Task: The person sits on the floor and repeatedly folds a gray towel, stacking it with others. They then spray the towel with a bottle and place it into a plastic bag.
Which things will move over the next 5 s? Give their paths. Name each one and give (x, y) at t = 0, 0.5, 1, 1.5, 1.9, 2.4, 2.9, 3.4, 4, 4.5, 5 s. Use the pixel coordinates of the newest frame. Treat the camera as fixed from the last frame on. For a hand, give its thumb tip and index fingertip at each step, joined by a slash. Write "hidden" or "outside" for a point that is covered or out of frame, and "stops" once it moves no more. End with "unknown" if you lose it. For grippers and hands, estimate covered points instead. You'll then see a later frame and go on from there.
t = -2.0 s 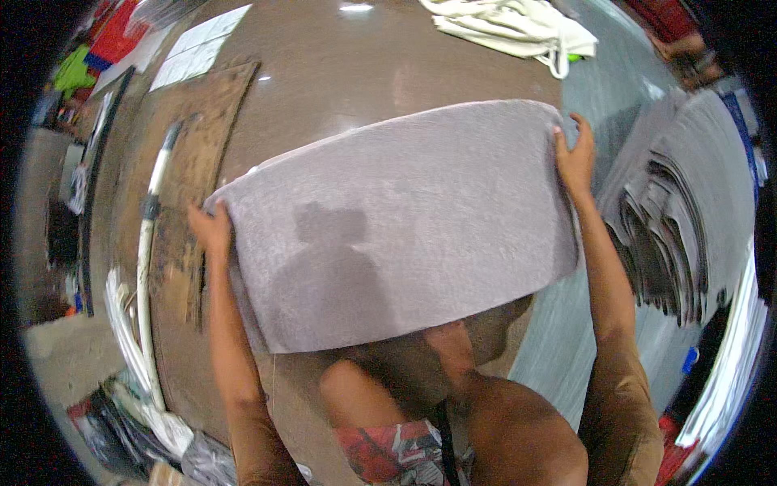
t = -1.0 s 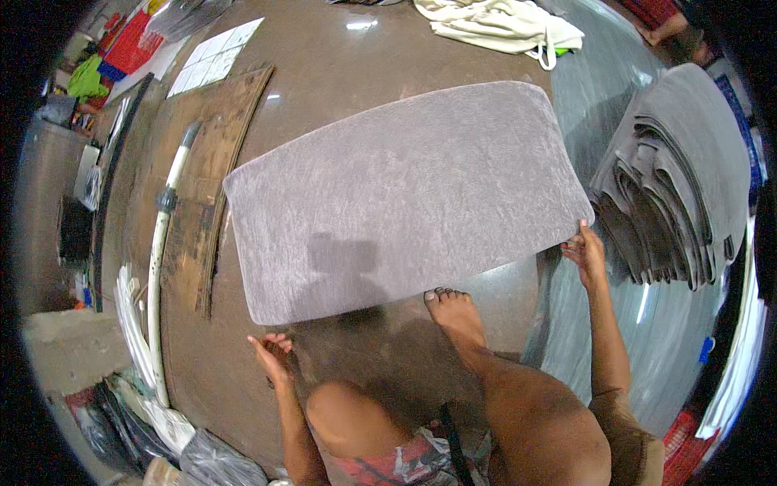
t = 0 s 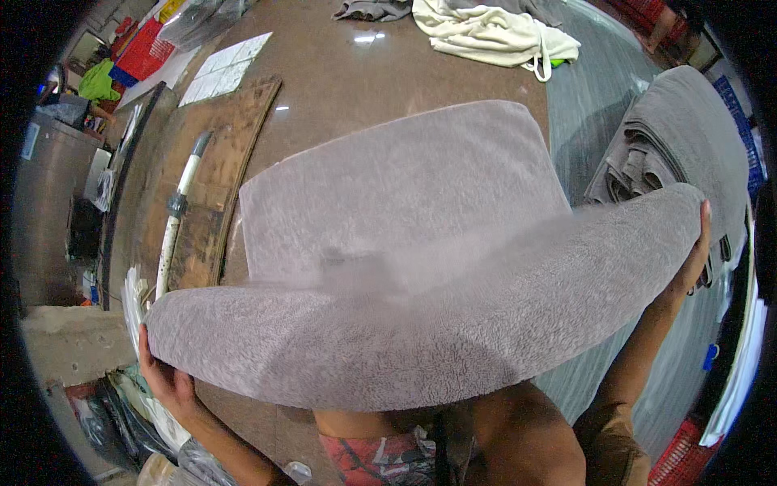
gray towel: (413, 286) (402, 121) (415, 209) (406, 212) (405, 215) (406, 224) (408, 218) (403, 214) (421, 199) stops
left hand: (141, 329)/(155, 314) (75, 297)/(79, 274) (252, 305)/(266, 299) (261, 307)/(257, 308) (255, 253)/(247, 238) (247, 205)/(239, 206) (209, 200)/(210, 207) (266, 187)/(242, 171) (276, 238)/(257, 226) (284, 226)/(263, 213) (293, 225)/(269, 211)
right hand: (704, 205)/(686, 191) (719, 125)/(703, 106) (581, 229)/(572, 225) (583, 207)/(582, 203) (553, 136)/(558, 136) (543, 120)/(551, 125) (566, 100)/(572, 103) (506, 124)/(514, 98) (618, 376)/(593, 322) (601, 484)/(594, 453) (715, 212)/(724, 218)

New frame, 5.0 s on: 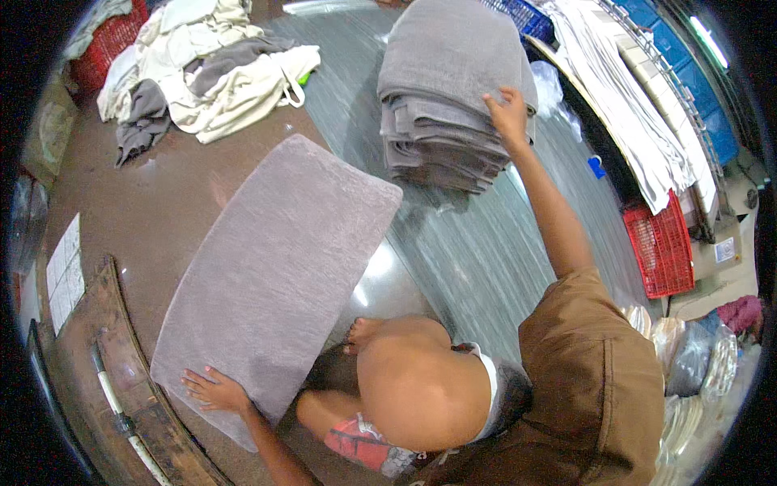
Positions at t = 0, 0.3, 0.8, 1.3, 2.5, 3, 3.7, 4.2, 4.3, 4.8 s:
gray towel: (455, 55) (461, 47) outside (99, 258) (167, 312) (266, 292) (257, 292) (255, 299) (256, 310) (238, 361)
left hand: (206, 367)/(184, 371) (219, 376)/(199, 374) (273, 433)/(265, 427) (239, 432)/(240, 354) unknown
right hand: (487, 93)/(499, 90) (497, 85)/(503, 92) outside unknown

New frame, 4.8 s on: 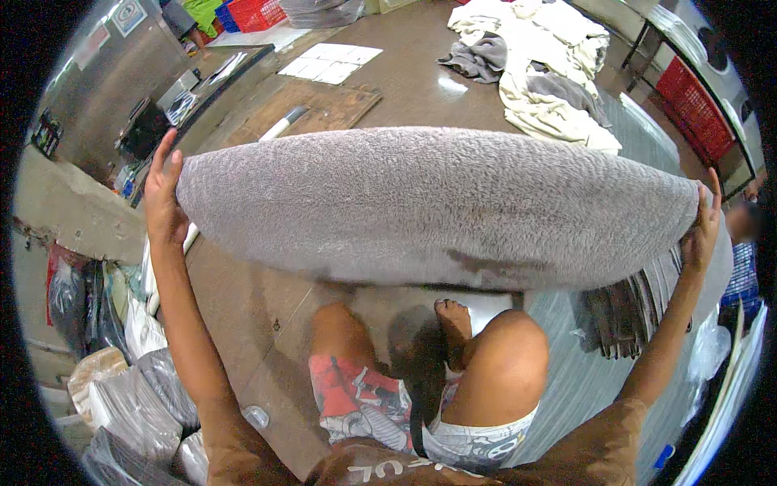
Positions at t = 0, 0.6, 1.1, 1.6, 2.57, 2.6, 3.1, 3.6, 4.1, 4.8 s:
gray towel: (437, 204) (485, 80) (454, 221) (454, 220) (507, 193) (511, 185) (481, 205) (454, 224) (453, 225) (459, 210)
left hand: (186, 146)/(180, 128) (203, 85)/(201, 75) (299, 257)/(294, 251) (304, 255)/(309, 262) (203, 138)/(217, 137) (195, 136)/(207, 132) (258, 235)/(267, 228) (297, 248)/(291, 247) (311, 211)/(308, 219) (315, 152)/(308, 154)
right hand: (700, 186)/(704, 167) (698, 148)/(699, 139) (578, 280)/(578, 276) (575, 280)/(570, 285) (673, 197)/(664, 195) (681, 194)/(673, 190) (613, 271)/(607, 266) (583, 271)/(581, 270) (573, 231)/(572, 235) (577, 172)/(581, 175)

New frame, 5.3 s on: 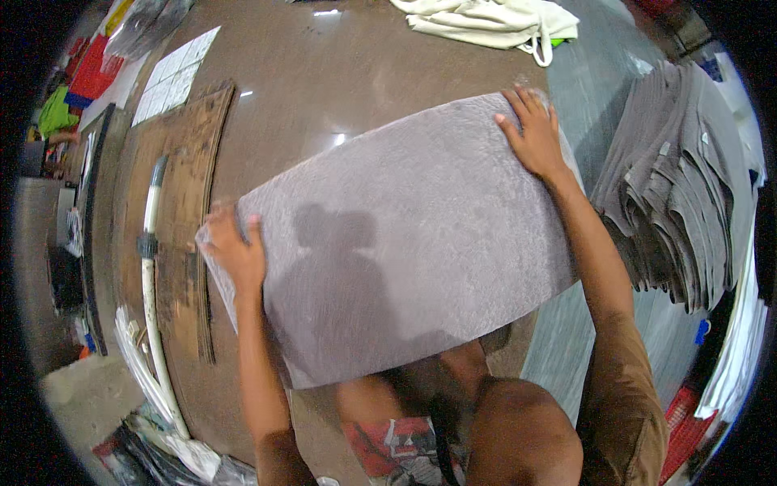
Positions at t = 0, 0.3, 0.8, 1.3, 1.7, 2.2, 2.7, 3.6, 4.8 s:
gray towel: hidden hidden hidden (721, 172) (721, 172) (721, 172) (742, 162) (409, 78) (276, 288)
left hand: (246, 216)/(220, 204) (254, 203)/(235, 196) (246, 281)/(221, 267) (238, 268)/(215, 255) (272, 344)/(246, 330) (269, 349)/(244, 339) (276, 342)/(251, 332) (158, 384)/(178, 329) unknown
right hand: (506, 113)/(518, 89) (533, 107)/(545, 98) (553, 217)/(565, 183) (547, 223)/(566, 191) (636, 281)/(660, 259) (728, 257)/(738, 232) unknown

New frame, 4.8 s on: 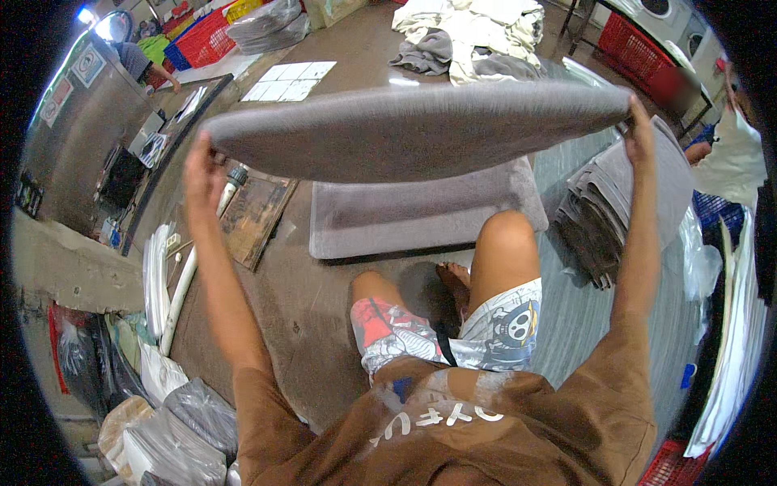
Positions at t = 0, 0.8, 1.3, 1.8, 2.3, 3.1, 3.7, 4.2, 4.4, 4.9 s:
gray towel: (413, 128) (425, 46) (432, 187) (431, 183) (436, 173) (446, 96) (438, 184) (438, 192) (446, 193) (446, 193)
left hand: (208, 139)/(219, 133) (190, 102)/(179, 95) (320, 255)/(312, 249) (326, 235)/(323, 239) (275, 193)/(285, 192) (214, 157)/(224, 143) (310, 232)/(312, 238) (310, 250)/(304, 252) (311, 245)/(296, 237) (349, 254)/(330, 234)
right hand: (632, 101)/(623, 99) (646, 74)/(644, 70) (551, 225)/(556, 221) (557, 208)/(558, 213) (597, 163)/(594, 170) (635, 125)/(628, 122) (551, 201)/(552, 205) (555, 221)/(557, 222) (608, 223)/(613, 221) (667, 247)/(664, 261)

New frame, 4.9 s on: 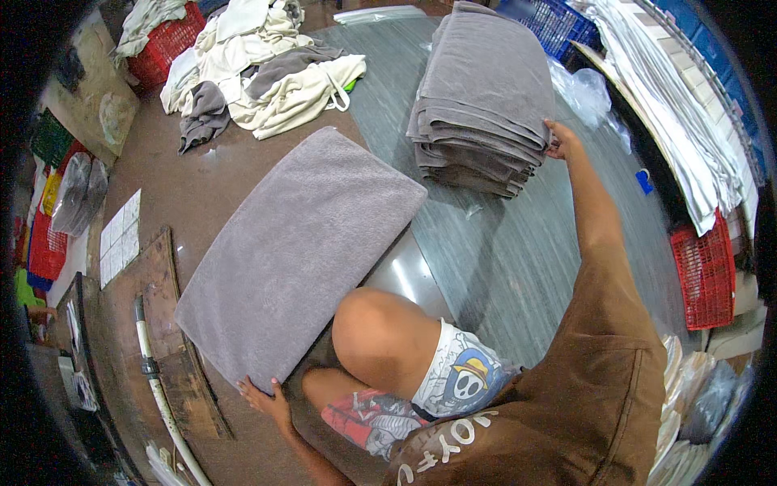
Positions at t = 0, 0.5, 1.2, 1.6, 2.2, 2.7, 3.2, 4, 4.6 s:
gray towel: (488, 67) (476, 50) (193, 162) (273, 244) (317, 267) (311, 278) (221, 234) (170, 238) (208, 288)
left hand: (272, 381)/(244, 379) (276, 380)/(247, 377) (233, 302)/(254, 276) (201, 372)/(216, 362) (267, 407)/(260, 411) (263, 408)/(259, 404) (67, 401)/(65, 380) unknown
right hand: (541, 117)/(546, 129) (534, 47)/(528, 43) unknown

